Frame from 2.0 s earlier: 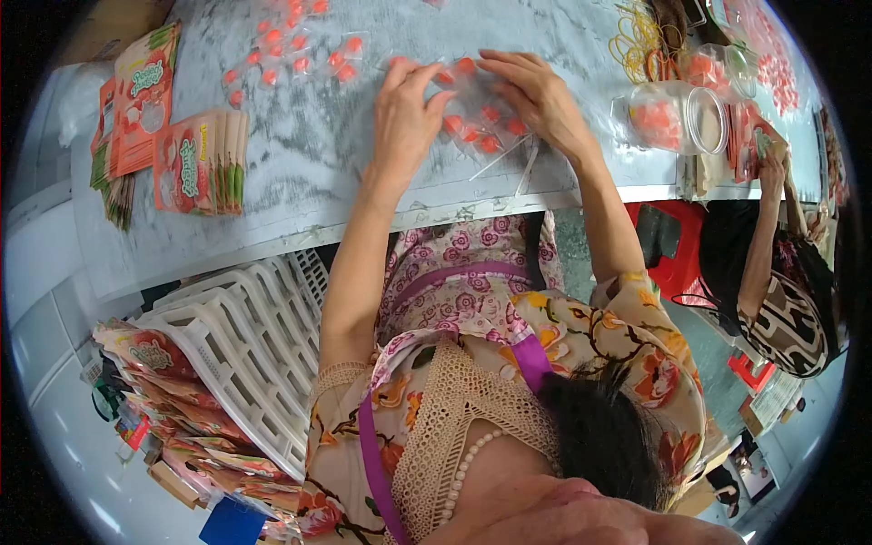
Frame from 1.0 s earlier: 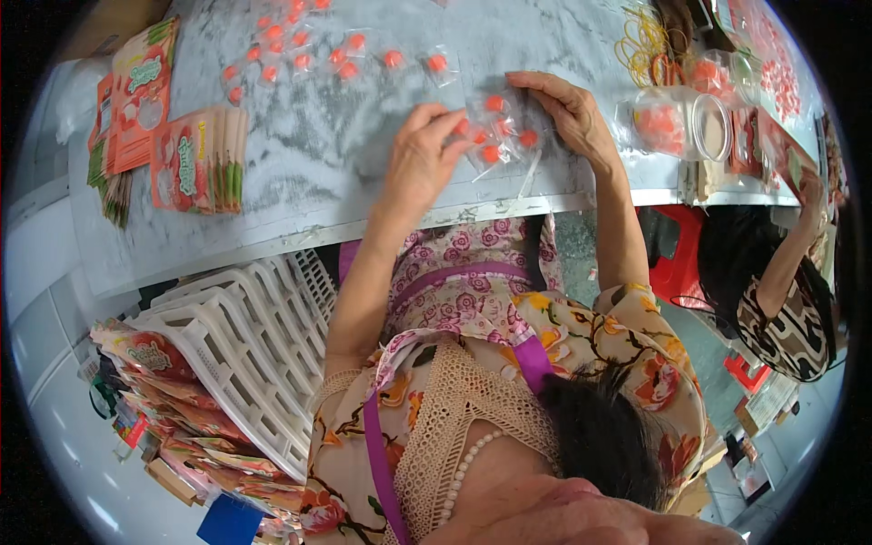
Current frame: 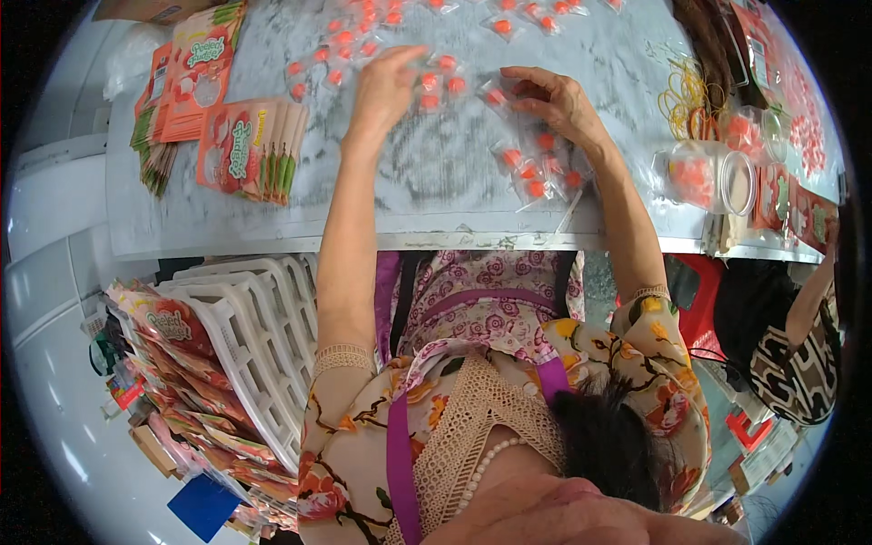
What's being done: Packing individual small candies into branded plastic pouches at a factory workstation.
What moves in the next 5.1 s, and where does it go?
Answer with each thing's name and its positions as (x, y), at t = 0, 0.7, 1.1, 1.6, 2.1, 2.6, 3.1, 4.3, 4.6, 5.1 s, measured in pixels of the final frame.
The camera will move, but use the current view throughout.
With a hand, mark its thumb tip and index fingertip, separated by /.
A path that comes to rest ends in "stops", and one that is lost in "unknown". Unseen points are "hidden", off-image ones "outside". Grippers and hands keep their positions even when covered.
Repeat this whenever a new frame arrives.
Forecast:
red branded candy pouch: (233, 147) (233, 147) (233, 147) (233, 147) (233, 147) (233, 147) (237, 150) (322, 141) (273, 151) (338, 139)
bunch of wrapped red candies: (327, 65) (327, 65) (327, 65) (353, 55) (366, 82) (408, 121) (410, 143) (427, 147) (432, 148) (452, 139)
left hand: (415, 76)/(426, 50) (411, 81)/(409, 56) (488, 130)/(478, 106) (330, 74)/(332, 53) (332, 97)/(340, 66) (320, 142)/(308, 113) (255, 163)/(252, 163) (297, 160)/(307, 146) (243, 161)/(239, 150) (321, 145)/(318, 127)
right hand: (519, 104)/(508, 74) (512, 87)/(504, 56) (516, 102)/(496, 85) (412, 53)/(387, 39) (405, 61)/(373, 54) (458, 98)/(425, 94) (421, 160)/(396, 141) (369, 179)/(361, 170) (411, 194)/(402, 119) (437, 137)/(439, 122)

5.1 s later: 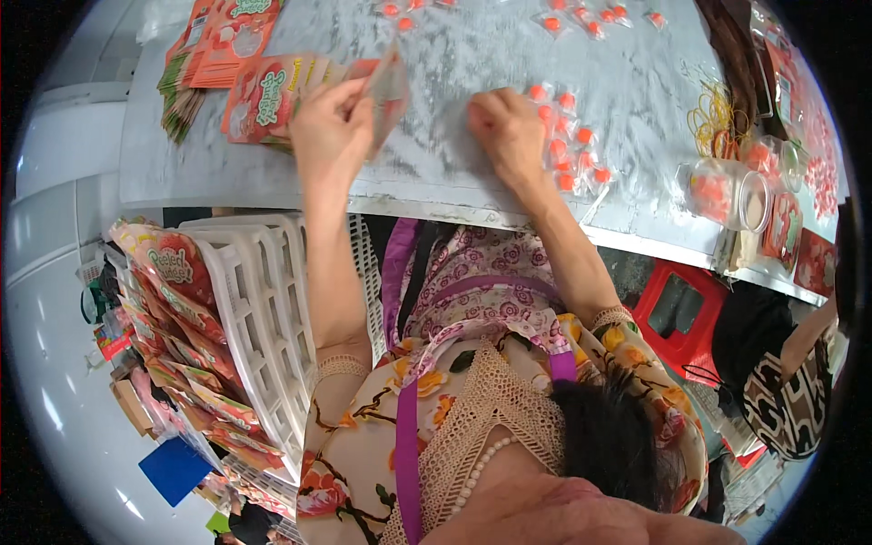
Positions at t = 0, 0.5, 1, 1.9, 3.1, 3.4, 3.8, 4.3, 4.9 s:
red branded candy pouch: (380, 98) (413, 105) (451, 102) (395, 84) (478, 107) (478, 101) (446, 81) (398, 92) (425, 77)
bunch of wrapped red candies: (570, 142) (570, 142) (570, 142) (553, 127) (534, 65) (525, 82) (463, 70) hidden hidden
bunch of wrapped red candies: (488, 120) (489, 69) (469, 75) (394, 89) hidden hidden hidden hidden hidden
left hand: (363, 101)/(363, 83) (439, 76)/(450, 61) (442, 81)/(449, 65) (370, 64)/(373, 48) (468, 82)/(472, 64) (467, 83)/(473, 59) (411, 58)/(424, 39) (357, 62)/(366, 43) (390, 61)/(395, 30)
right hand: (474, 116)/(478, 101) (523, 29)/(497, 33) (485, 69)/(472, 36) (529, 186)/(549, 115) (544, 37)/(533, 32) (539, 47)/(527, 41) (539, 23)/outside (507, 85)/(507, 69) outside

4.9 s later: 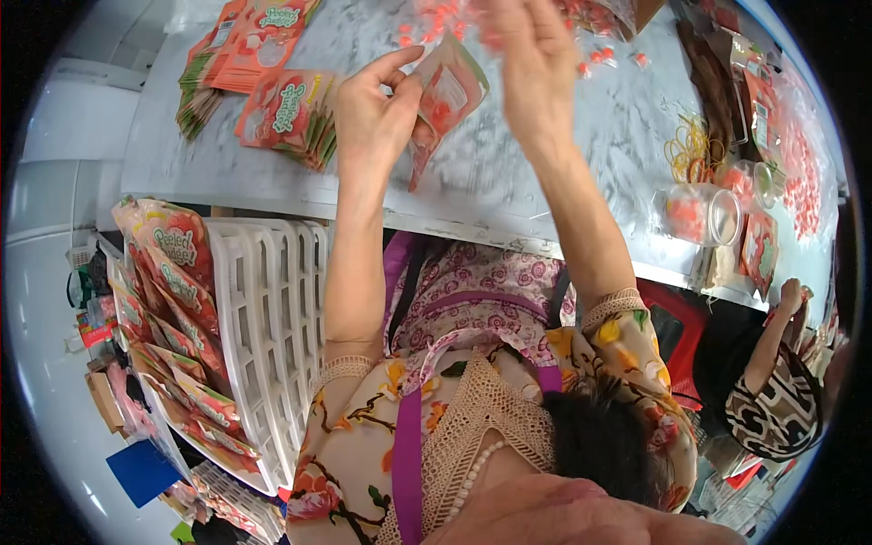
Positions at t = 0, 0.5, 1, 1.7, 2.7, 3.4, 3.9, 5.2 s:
red branded candy pouch: (441, 98) (438, 91) (455, 111) (428, 154) (392, 188) (202, 501) (181, 440) hidden
bunch of wrapped red candies: hidden hidden hidden hidden hidden hidden (566, 37) (537, 130)
left hand: (415, 80)/(422, 55) (409, 74)/(402, 50) (420, 99)/(425, 107) (419, 132)/(419, 122) (341, 211)/(338, 198) (176, 511)/(172, 507) (139, 434)/(122, 418) (512, 138)/(517, 104)
right hand: outside (446, 128)/(451, 109) (490, 86)/(489, 87) (445, 131)/(457, 114) (411, 163)/(427, 135) (398, 230)/(371, 217) (548, 24)/(553, 12) (545, 143)/(556, 97)

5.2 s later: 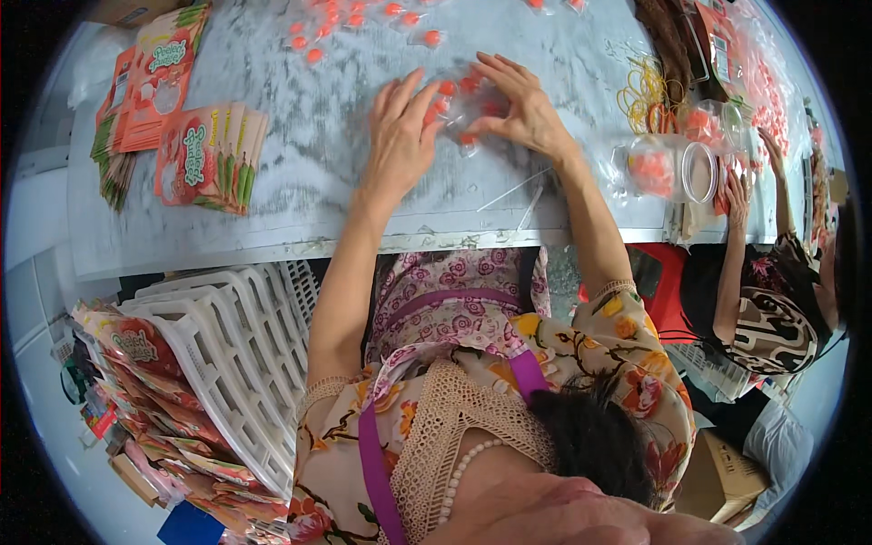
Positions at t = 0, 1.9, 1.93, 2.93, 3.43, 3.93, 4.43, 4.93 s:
bunch of wrapped red candies: (463, 106) (520, 136) stops
bunch of wrapped red candies: hidden hidden hidden (392, 113) (392, 113) (392, 113) (430, 103) (448, 141)
left hand: (437, 123)/(434, 84) (445, 135)/(433, 97) (427, 132)/(415, 96) (340, 123)/(344, 105) (343, 122)/(347, 103) (346, 121)/(347, 102) (443, 111)/(419, 77) (399, 34)/(391, 8)
right hand: (476, 120)/(478, 65) (566, 123)/(551, 109) (561, 114)/(546, 99) (417, 24)/(396, 16) (410, 2)/(419, 1) (428, 35)/(415, 27) (452, 90)/(434, 82) outside

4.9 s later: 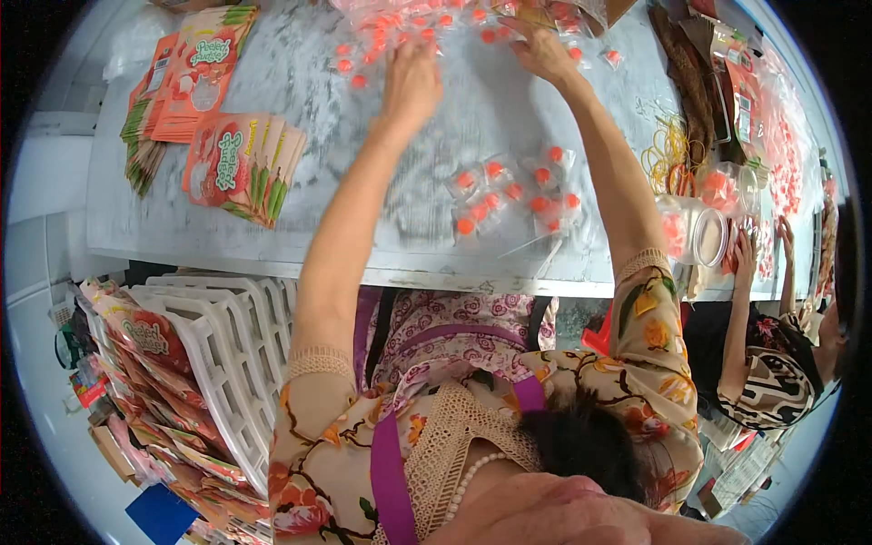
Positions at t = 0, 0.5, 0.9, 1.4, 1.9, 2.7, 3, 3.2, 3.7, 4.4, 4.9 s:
red branded candy pouch: (221, 159) (221, 159) (221, 159) (221, 159) (221, 159) (283, 147) (308, 155) (307, 148) (314, 151) (367, 149) (377, 149)
bunch of wrapped red candies: (482, 195) (482, 195) (482, 195) (482, 195) (482, 195) (482, 195) (482, 195) (482, 195) (479, 168) (507, 166) (470, 155)
left hand: (445, 71)/(440, 44) (441, 75)/(440, 48) (448, 81)/(447, 42) (466, 152)/(466, 108) (403, 195)/(391, 137) (311, 206)/(295, 213) (317, 198)/(307, 200) (293, 185)/(289, 173) (310, 177)/(310, 160) (408, 167)/(420, 145) (428, 149)/(440, 143)
right hand: (518, 42)/(502, 19) (506, 73)/(495, 48) (508, 73)/(495, 38) (508, 138)/(480, 107) (560, 232)/(589, 180) (343, 208)/(310, 197) (365, 204)/(342, 195) (365, 226)/(344, 217) (426, 213)/(436, 156) (507, 118)/(507, 116) (470, 124)/(474, 124)

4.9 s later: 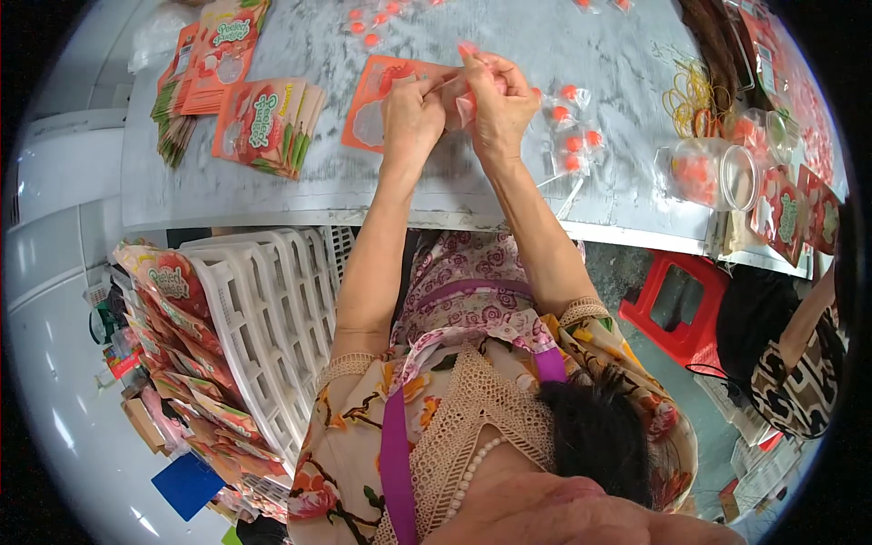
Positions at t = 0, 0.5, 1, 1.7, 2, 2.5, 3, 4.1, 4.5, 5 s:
red branded candy pouch: (395, 104) (394, 101) (389, 95) (410, 93) (399, 94) (421, 80) (390, 71) (511, 69) (514, 73) (527, 59)
bunch of wrapped red candies: (570, 127) (570, 127) (570, 127) (570, 127) (570, 127) (570, 127) (570, 127) (566, 55) (556, 52) (541, 55)
bunch of wrapped red candies: (473, 89) (474, 95) (477, 95) (470, 87) (460, 86) (445, 67) (389, 69) hidden hidden hidden
left hand: (438, 92)/(451, 87) (429, 89)/(442, 84) (436, 87)/(444, 71) (449, 74)/(450, 62) (436, 73)/(438, 60) (416, 70)/(423, 57) (361, 46)/(359, 33) (485, 56)/(499, 41) (496, 57)/(510, 31) (505, 52)/(518, 28)
right hand: (474, 62)/(479, 64) (462, 83)/(458, 76) (478, 87)/(476, 81) (479, 83)/(489, 45) (464, 89)/(465, 40) (467, 69)/(474, 35) (460, 153)/(463, 123) (595, 19)/(574, 5) (621, 9)/outside outside

